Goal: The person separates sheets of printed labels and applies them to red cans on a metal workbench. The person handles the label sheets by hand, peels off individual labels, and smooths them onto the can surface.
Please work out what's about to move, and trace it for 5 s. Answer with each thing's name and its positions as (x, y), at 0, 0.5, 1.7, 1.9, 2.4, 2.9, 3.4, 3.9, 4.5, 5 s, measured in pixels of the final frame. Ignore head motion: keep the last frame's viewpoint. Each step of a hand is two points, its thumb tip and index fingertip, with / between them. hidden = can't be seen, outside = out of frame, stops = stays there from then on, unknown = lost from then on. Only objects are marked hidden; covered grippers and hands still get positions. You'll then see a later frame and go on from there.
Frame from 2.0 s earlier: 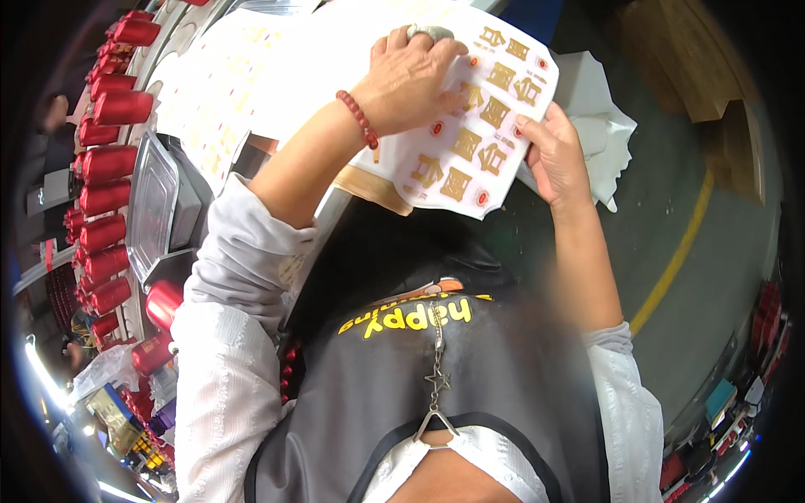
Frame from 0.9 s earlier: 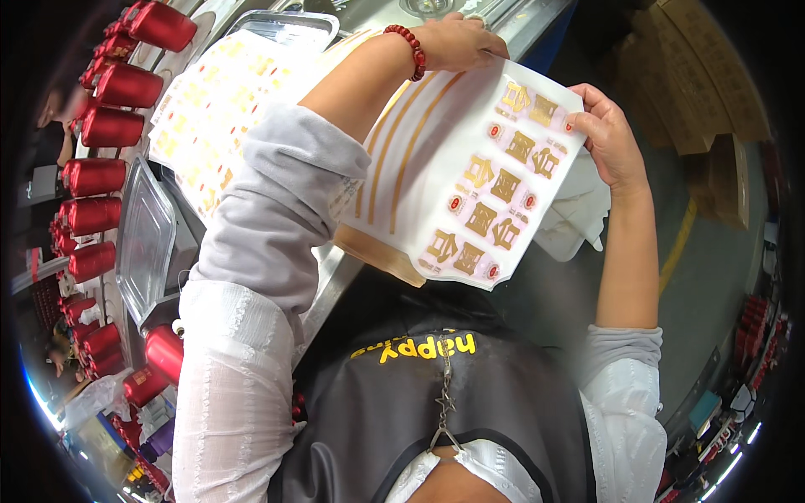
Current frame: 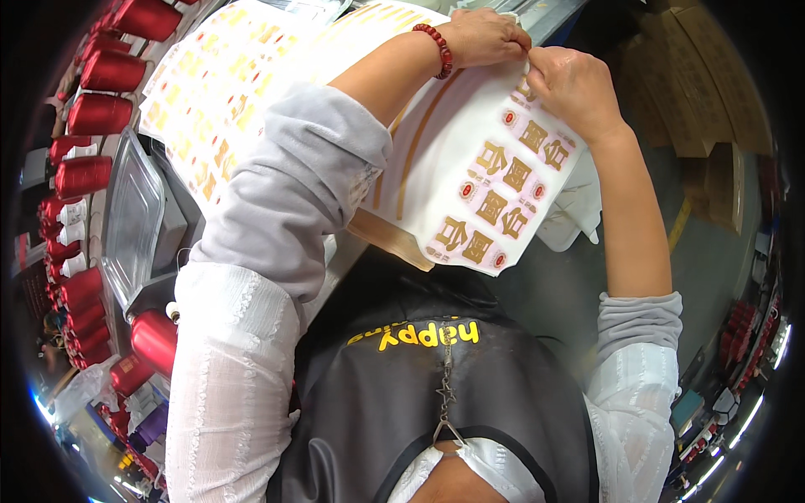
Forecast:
torn white decal sheets with large gold characters: (509, 174) (500, 171) (479, 176) (478, 176) (481, 182) (490, 191) (480, 214) (499, 182) (487, 204) (465, 217)
small grey cloth wad: hidden hidden (465, 33) (465, 34) (481, 29) (482, 26) (483, 32) (443, 65) (451, 71) (446, 53)
left hand: (514, 53)/(517, 53) (515, 49)/(511, 49) (456, 84)/(479, 67) (455, 82)/(479, 66) (471, 82)/(495, 60) (479, 79)/(499, 59) (478, 78)/(496, 59) (441, 119)/(465, 102) (448, 125)/(480, 102) (438, 96)/(479, 84)
right hand: (538, 67)/(545, 70) (542, 92)/(544, 79) (528, 153)/(517, 127) (520, 184)/(504, 155) (530, 201)/(521, 179) (565, 187)/(557, 168) (503, 258)/(488, 244) (560, 183)/(566, 142) (545, 210)/(547, 193) (519, 228)/(517, 215)

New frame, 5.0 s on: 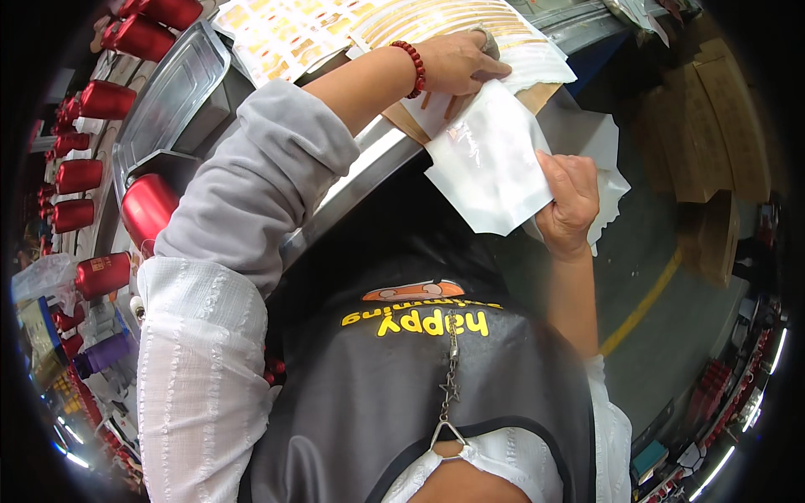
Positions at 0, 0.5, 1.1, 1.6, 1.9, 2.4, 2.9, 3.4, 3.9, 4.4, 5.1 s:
torn white decal sheets with large gold characters: (491, 157) (511, 179) (505, 199) (526, 171) (517, 180) (487, 182) (495, 200) (489, 174) (534, 139) (531, 132) (536, 130)
small grey cloth wad: (487, 44) (493, 49) (488, 58) (478, 58) (471, 58) (465, 56) (466, 52) (474, 39) (477, 41) (467, 56) (449, 87)
left hand: (475, 75)/(509, 73) (483, 88)/(514, 79) (479, 100)/(509, 85) (471, 115)/(496, 88) (473, 117)/(486, 95) (458, 108)/(477, 94) (478, 103)/(480, 95) (481, 85)/(488, 77) (483, 85)/(484, 75) (486, 83)/(487, 70) (451, 148)/(483, 105)
right hand: (537, 176)/(537, 153) (558, 190)/(564, 170) (556, 211)/(562, 189) (595, 193)/(577, 171) (577, 187)/(583, 151) (540, 186)/(542, 155) (537, 216)/(544, 189) (538, 195)/(531, 174) (613, 130)/(592, 111) (564, 159)/(544, 141) (587, 125)/(553, 110)

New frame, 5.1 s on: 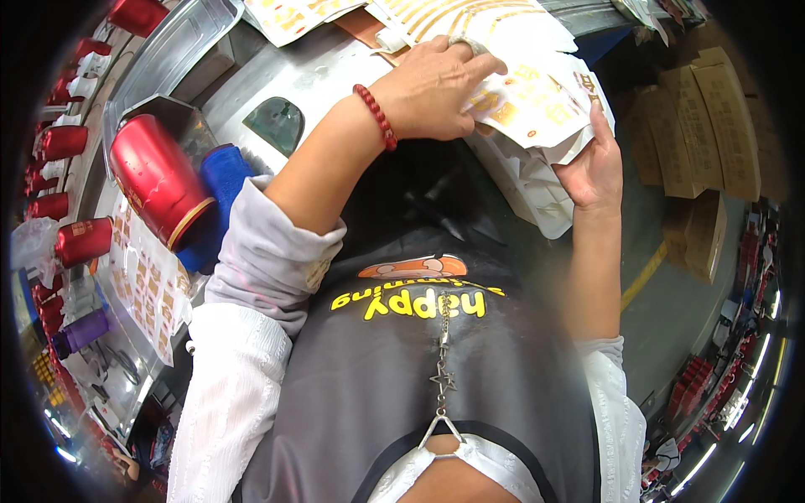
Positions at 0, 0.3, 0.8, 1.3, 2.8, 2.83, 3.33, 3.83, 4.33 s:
torn white decal sheets with large gold characters: (547, 98) (554, 110) (562, 90) (557, 92) (524, 111) (529, 112) (549, 102) (537, 103) (534, 118)
small grey cloth wad: (468, 47) (497, 78) (463, 53) (491, 85) (490, 23) stops
left hand: (464, 105)/(499, 68) (490, 131)/(523, 99) (502, 85)/(501, 78) (499, 130)/(512, 108) (490, 66)/(507, 56) (491, 66)/(507, 56) (499, 55)/(510, 53) (500, 47)/(505, 48) (493, 54)/(509, 52)
right hand: (596, 101)/(562, 84) (599, 102)/(570, 85) (615, 75)/(581, 60) (572, 111)/(567, 97) (588, 87)/(559, 94) (589, 85)/(559, 89) (600, 104)/(596, 95) (566, 135)/(566, 117) (557, 160)/(561, 136)

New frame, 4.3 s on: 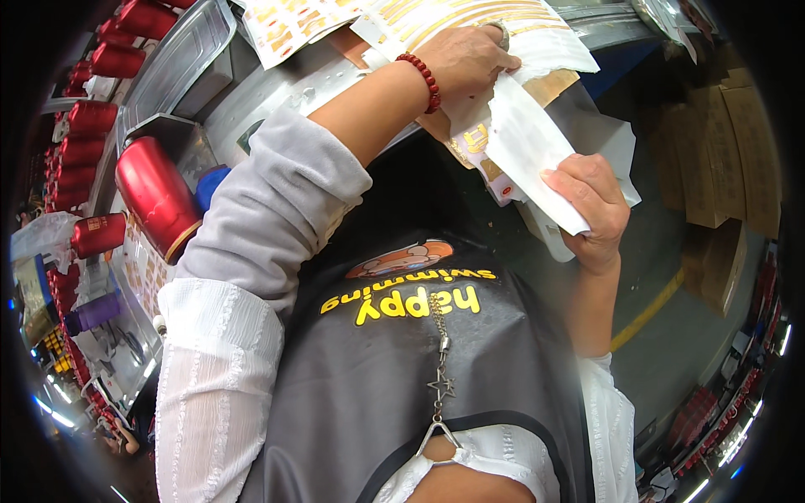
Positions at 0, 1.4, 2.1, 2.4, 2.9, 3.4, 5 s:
torn white decal sheets with large gold characters: (526, 151) (592, 164) (713, 159) (705, 85) outside (332, 79) (342, 134)
stack of white sheets with rows of gold labels: (296, 23) (296, 23) (296, 23) (296, 23) (296, 23) (296, 23) outside
small grey cloth wad: (498, 35) (501, 33) (553, 44) hidden hidden hidden hidden
left hand: (496, 72)/(514, 69) (506, 71)/(517, 67) (585, 112)/(592, 73) (630, 76)/(624, 66) outside (239, 127)/(265, 117) outside
right hand: (549, 198)/(553, 173) (645, 241)/(687, 208) (758, 183)/(755, 158) unknown

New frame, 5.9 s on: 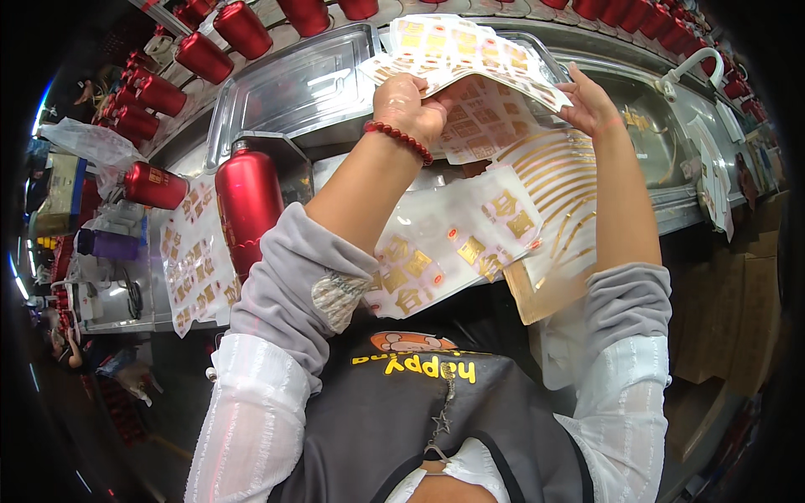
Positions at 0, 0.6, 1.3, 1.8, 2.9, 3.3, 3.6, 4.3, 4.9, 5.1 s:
stack of white sheets with rows of gold labels: (465, 60) (347, 46) (311, 81) (311, 100) (304, 69) stops
single white decal sheet with gold characters: (195, 258) (195, 258) (195, 258) (195, 258) (195, 258) (195, 258) (209, 259) (163, 265) (315, 81) (312, 87)
left hand: (425, 84)/(424, 73) (244, 41)/(257, 32) (234, 98)/(243, 77) (215, 99)/(204, 77) (182, 250)/(191, 239) (173, 297)/(171, 294) (172, 290)/(172, 279) (107, 313)/(113, 300) (224, 114)/(238, 107) (213, 125)/(218, 112)
right hand: (566, 62)/(547, 87) (470, 46)/(466, 46) (390, 88)/(377, 99) (415, 147)/(413, 146) (468, 316)/(455, 296) (230, 248)/(214, 229) (257, 219)/(248, 196) (168, 188)/(154, 184) (383, 56)/(370, 44) (420, 93)/(418, 85)

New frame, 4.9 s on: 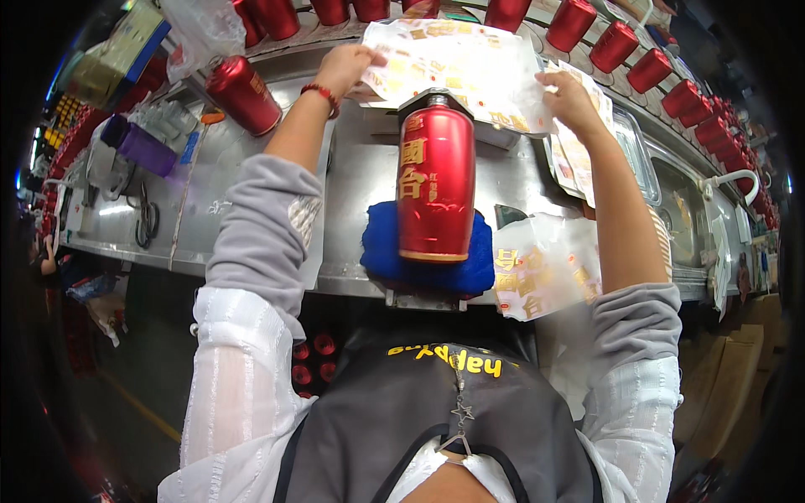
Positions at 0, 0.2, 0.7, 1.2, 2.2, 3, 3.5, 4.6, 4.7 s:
torn white decal sheets with large gold characters: (548, 264) (548, 264) (548, 264) (548, 264) (583, 285) (591, 168) (585, 155) stops
small grey cloth wad: hidden hidden (362, 34) (386, 17) (383, 15) (310, 108) (270, 181) (551, 152) (560, 148)
left hand: (363, 59)/(378, 59) (348, 62)/(354, 53) (394, 59)/(399, 55) (387, 40)/(409, 28) (380, 44)/(404, 29) (306, 90)/(309, 81) (273, 168)/(271, 168) (554, 203)/(564, 174) (558, 197)/(567, 171)
right hand: (547, 89)/(536, 72) (581, 139)/(576, 130) (569, 308)/(560, 314) (579, 303)/(567, 307) (618, 300)/(626, 273) (565, 104)/(570, 107) (570, 117)/(567, 111) (626, 180)/(621, 173) (620, 178)/(614, 176)

